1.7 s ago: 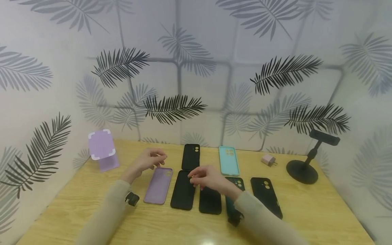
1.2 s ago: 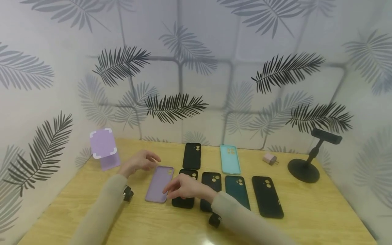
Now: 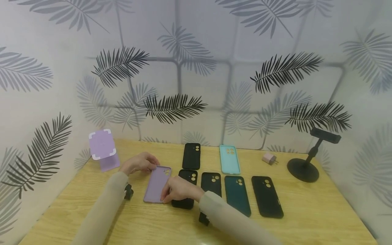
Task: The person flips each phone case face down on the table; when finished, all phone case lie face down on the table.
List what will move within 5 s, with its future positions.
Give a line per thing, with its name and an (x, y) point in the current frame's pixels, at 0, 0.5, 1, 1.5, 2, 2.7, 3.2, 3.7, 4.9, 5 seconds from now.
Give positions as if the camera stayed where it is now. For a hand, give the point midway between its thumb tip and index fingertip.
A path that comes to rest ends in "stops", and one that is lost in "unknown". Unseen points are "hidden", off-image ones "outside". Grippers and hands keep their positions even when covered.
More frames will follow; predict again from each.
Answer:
left hand: (161, 163) (164, 159) (166, 156) (169, 155) (168, 160) (166, 167) (165, 167) (164, 168) (179, 164) (181, 165)
right hand: (167, 195) (163, 194) (159, 187) (161, 183) (165, 180) (165, 185) (164, 188) (168, 189) (195, 180) (196, 180)

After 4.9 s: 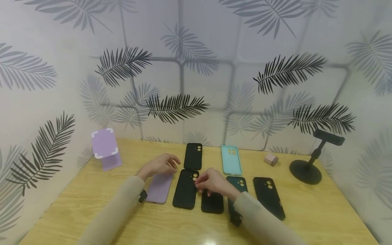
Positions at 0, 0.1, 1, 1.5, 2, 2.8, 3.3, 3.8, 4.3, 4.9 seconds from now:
left hand: (181, 164) (183, 165) (185, 165) (186, 163) (191, 162) (190, 166) (187, 167) (184, 168) (185, 168) (186, 161)
right hand: (197, 180) (197, 180) (195, 182) (191, 180) (189, 175) (194, 168) (196, 171) (197, 174) (198, 175) (199, 166)

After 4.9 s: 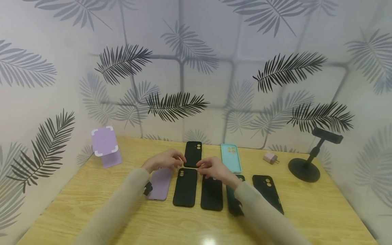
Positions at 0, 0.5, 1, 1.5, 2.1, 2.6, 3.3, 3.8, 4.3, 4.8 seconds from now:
left hand: (186, 159) (187, 153) (187, 155) (188, 151) (192, 147) (194, 150) (190, 153) (186, 154) (185, 150) (197, 155)
right hand: (198, 164) (201, 158) (199, 160) (199, 157) (196, 149) (196, 148) (200, 152) (201, 156) (202, 157) (210, 159)

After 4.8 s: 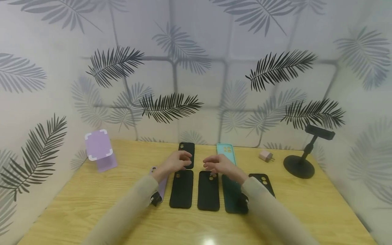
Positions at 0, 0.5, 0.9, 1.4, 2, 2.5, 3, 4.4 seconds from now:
left hand: (193, 156) (199, 164) (202, 167) (201, 165) (207, 163) (209, 167) (206, 169) (208, 159)
right hand: (205, 159) (216, 168) (217, 173) (215, 173) (207, 172) (208, 171) (215, 172) (222, 165)

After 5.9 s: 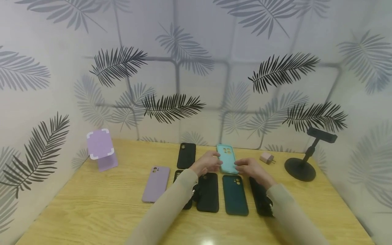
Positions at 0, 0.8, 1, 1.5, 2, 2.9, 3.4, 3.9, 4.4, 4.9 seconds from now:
left hand: (220, 156) (227, 153) (228, 156) (228, 157) (223, 158) (221, 158) (221, 165) (222, 172) (223, 171) (227, 169)
right hand: (232, 163) (230, 156) (229, 155) (231, 151) (236, 157) (238, 161) (242, 171) (239, 178) (239, 177) (233, 174)

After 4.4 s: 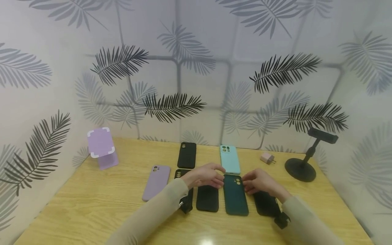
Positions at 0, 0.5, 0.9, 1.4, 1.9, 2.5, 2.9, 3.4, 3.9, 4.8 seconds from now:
left hand: (223, 171) (227, 169) (230, 169) (230, 172) (228, 171) (227, 171) (226, 170) (236, 171) (246, 177) (249, 175)
right hand: (239, 177) (234, 174) (231, 172) (236, 173) (243, 175) (242, 177) (244, 176) (260, 177) (265, 182) (263, 182)

